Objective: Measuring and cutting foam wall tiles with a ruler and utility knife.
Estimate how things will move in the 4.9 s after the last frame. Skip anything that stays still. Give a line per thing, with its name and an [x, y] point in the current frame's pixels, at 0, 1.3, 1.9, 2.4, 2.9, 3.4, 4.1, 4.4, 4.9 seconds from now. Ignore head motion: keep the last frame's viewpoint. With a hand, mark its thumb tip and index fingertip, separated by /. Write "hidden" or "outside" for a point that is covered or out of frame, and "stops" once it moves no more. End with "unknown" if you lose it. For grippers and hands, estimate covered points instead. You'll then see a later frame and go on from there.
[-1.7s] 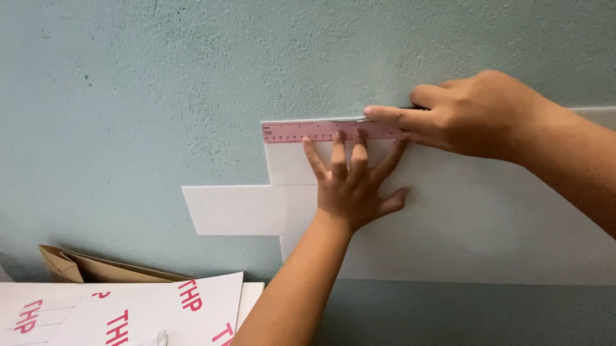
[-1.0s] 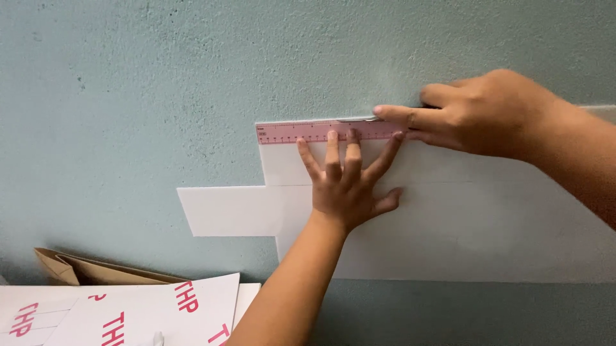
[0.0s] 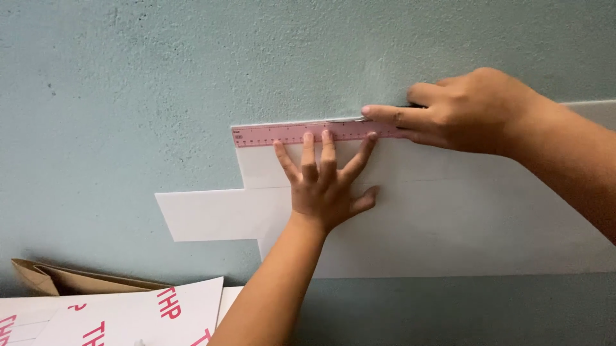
pink plastic ruler: [327, 132] [342, 130] [339, 131] [338, 131] [339, 131] [340, 131] [332, 131] [334, 138] [346, 144]
utility knife: [398, 113] [475, 108] [456, 110] [488, 109] [516, 107] [547, 105] [520, 124] [509, 125] [493, 119]
left hand: [382, 183]/[370, 138] [377, 182]/[371, 137] [380, 182]/[370, 136] [379, 183]/[368, 137] [378, 183]/[367, 137] [380, 184]/[368, 137] [365, 181]/[366, 137] [365, 185]/[364, 144] [369, 187]/[351, 144]
right hand: [405, 124]/[372, 119] [482, 121]/[448, 115] [462, 120]/[427, 117] [496, 115]/[458, 115] [519, 121]/[484, 113] [539, 126]/[516, 102] [476, 137]/[490, 142] [459, 136]/[482, 150] [443, 140]/[481, 154]

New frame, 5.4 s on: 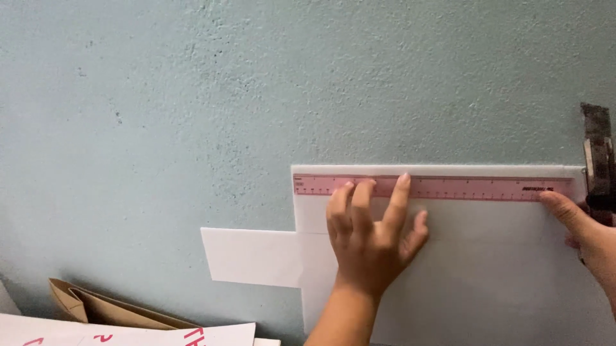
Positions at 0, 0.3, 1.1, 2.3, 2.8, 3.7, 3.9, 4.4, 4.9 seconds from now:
pink plastic ruler: [430, 187] [432, 182] [434, 188] [416, 191] [411, 184] [413, 177] [424, 178] [426, 178] [421, 180]
utility knife: [600, 173] [600, 173] [601, 178] [587, 183] [582, 176] outside outside outside outside
left hand: [421, 209]/[406, 180] [349, 185]/[298, 157] [344, 183]/[297, 170] [420, 218]/[403, 185] [437, 256]/[430, 194] [456, 247]/[430, 181] [457, 249]/[427, 182] [403, 197]/[408, 181] [410, 207]/[399, 182]
right hand: [543, 192]/[556, 200] [541, 191]/[563, 222] [544, 197]/[559, 182] [541, 192]/[582, 211] [532, 192]/[573, 208] outside outside/[603, 246] [588, 246]/[592, 247] [581, 241]/[587, 243]

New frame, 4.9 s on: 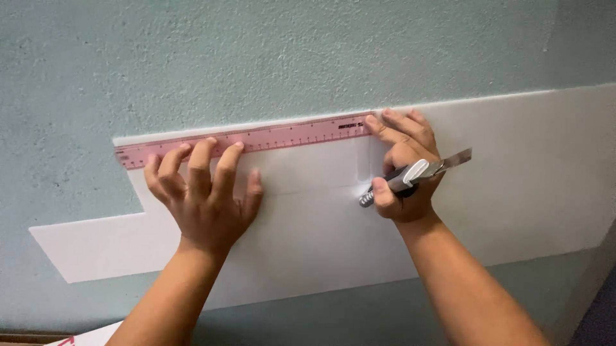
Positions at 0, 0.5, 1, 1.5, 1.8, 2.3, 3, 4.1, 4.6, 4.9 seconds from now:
pink plastic ruler: [248, 140] [243, 142] [244, 142] [244, 141] [242, 141] [241, 139] [240, 139] [261, 138] [254, 140] [246, 139]
left hand: [249, 169]/[236, 146] [265, 194]/[239, 148] [266, 192]/[238, 149] [266, 192]/[238, 147] [266, 191]/[235, 146] [268, 189]/[234, 145] [269, 187]/[233, 144] [275, 200]/[246, 145] [282, 204]/[254, 147] [279, 203]/[252, 146]

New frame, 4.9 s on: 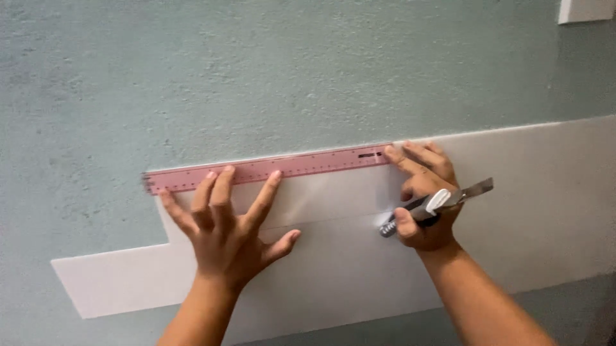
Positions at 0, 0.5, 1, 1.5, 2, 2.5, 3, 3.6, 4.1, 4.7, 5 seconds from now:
pink plastic ruler: [270, 168] [271, 168] [280, 167] [286, 167] [289, 167] [281, 166] [272, 167] [275, 168] [259, 170] [253, 170] [253, 170]
utility knife: [432, 204] [433, 205] [441, 203] [433, 206] [431, 207] [439, 201] [429, 204] [471, 183] [248, 151] [212, 165] [213, 166]
left hand: [303, 231]/[276, 175] [303, 232]/[275, 174] [302, 233]/[274, 176] [299, 233]/[272, 176] [301, 232]/[274, 175] [303, 224]/[277, 175] [303, 229]/[274, 170] [302, 229]/[274, 170] [302, 219]/[277, 176] [297, 220]/[268, 183] [297, 219]/[270, 183]
right hand: [395, 208]/[406, 204] [396, 209]/[406, 204] [398, 209]/[408, 206] [404, 203]/[412, 206] [408, 204]/[412, 200] [401, 203]/[409, 200] [395, 207]/[409, 206] [423, 196]/[422, 194] [272, 174]/[269, 145] [243, 181]/[241, 163] [233, 186]/[237, 161]

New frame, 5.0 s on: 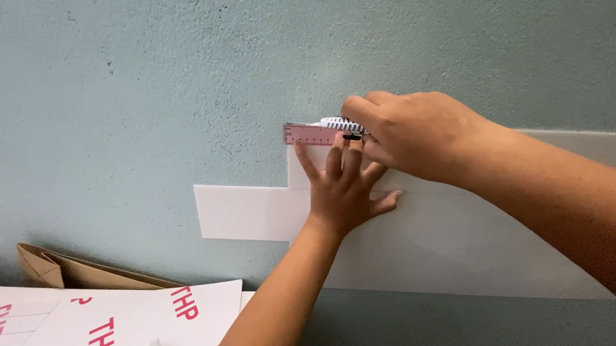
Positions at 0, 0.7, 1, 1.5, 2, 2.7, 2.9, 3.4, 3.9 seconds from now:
pink plastic ruler: [371, 136] [371, 137] [370, 138] [373, 137] [377, 139] [385, 139] stops
utility knife: [346, 126] [370, 126] [402, 128] [414, 129] [447, 130] [495, 136] [472, 134] [534, 139] [503, 137]
left hand: [401, 185]/[385, 149] [404, 190]/[388, 146] [406, 189]/[394, 142] stops
right hand: [360, 145]/[367, 124] [396, 141]/[391, 125] [428, 146]/[412, 123] [441, 149]/[422, 126] [476, 146]/[454, 125] [531, 149]/[504, 128] [504, 144]/[476, 128] [571, 147]/[539, 131] [534, 145]/[508, 126]

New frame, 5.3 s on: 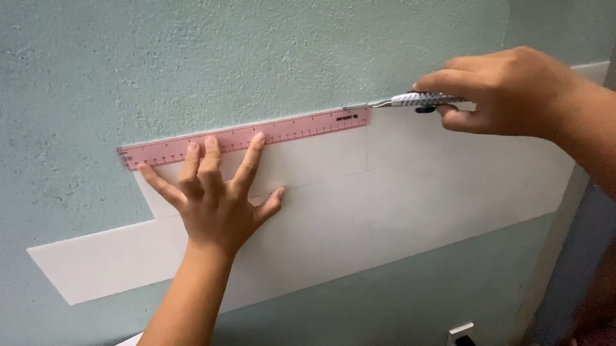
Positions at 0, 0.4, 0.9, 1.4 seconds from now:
utility knife: [423, 99] [448, 97] [397, 86] [405, 82]
right hand: [449, 101]/[424, 91] [475, 100]/[449, 87] [393, 118]/[395, 103] [366, 109]/[385, 98]

